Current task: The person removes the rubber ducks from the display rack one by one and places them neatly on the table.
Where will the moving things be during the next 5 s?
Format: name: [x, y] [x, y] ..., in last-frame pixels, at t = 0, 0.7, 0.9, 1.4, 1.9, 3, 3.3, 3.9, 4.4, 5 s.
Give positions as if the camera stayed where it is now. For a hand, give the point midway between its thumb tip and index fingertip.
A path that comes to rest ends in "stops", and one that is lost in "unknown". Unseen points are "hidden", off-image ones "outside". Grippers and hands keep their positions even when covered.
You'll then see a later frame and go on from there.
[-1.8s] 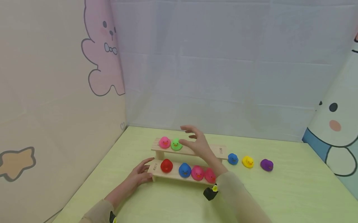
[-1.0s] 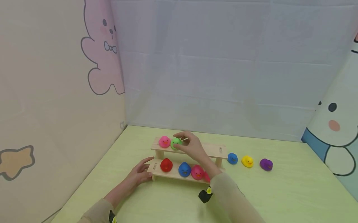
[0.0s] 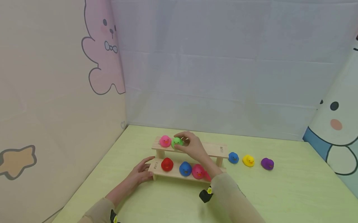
green rubber duck: [177, 143] [177, 143] [177, 143] [179, 144] [186, 146] [220, 160] [230, 163] [235, 169] [235, 173] [236, 175]
right hand: [173, 142] [173, 142] [174, 142] [175, 141] [183, 145] [220, 161] [231, 165] [236, 170] [236, 173] [235, 175]

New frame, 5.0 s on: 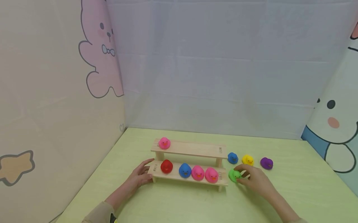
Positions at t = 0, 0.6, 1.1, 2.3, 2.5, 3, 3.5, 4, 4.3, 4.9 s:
right hand: [235, 176] [234, 175] [234, 175] [234, 172] [234, 163] [217, 140] [191, 134] [169, 131] [165, 134] [162, 140]

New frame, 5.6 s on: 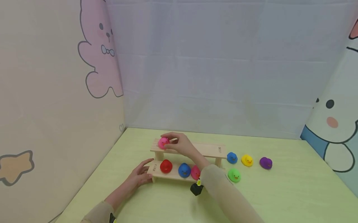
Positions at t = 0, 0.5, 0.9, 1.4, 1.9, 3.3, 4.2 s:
pink rubber duck: [163, 143] [163, 143] [164, 143] [164, 143] [176, 138] [222, 151] [247, 164]
right hand: [162, 142] [162, 141] [162, 142] [163, 139] [174, 136] [223, 151] [248, 166]

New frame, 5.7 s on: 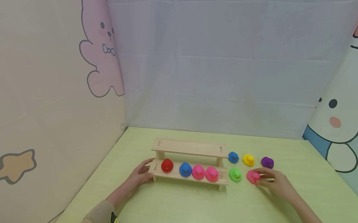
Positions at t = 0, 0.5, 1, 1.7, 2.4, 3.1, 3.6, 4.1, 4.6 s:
right hand: [253, 177] [253, 176] [253, 176] [245, 164] [220, 165] [210, 174] stops

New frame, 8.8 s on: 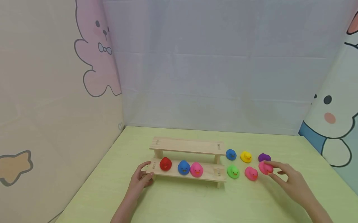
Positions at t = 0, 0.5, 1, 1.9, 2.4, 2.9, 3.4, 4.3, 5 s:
pink rubber duck: [266, 167] [271, 175] stops
right hand: [266, 169] [271, 175] [270, 177] [270, 177] [270, 177] [270, 176] [265, 165] [221, 158] [198, 163]

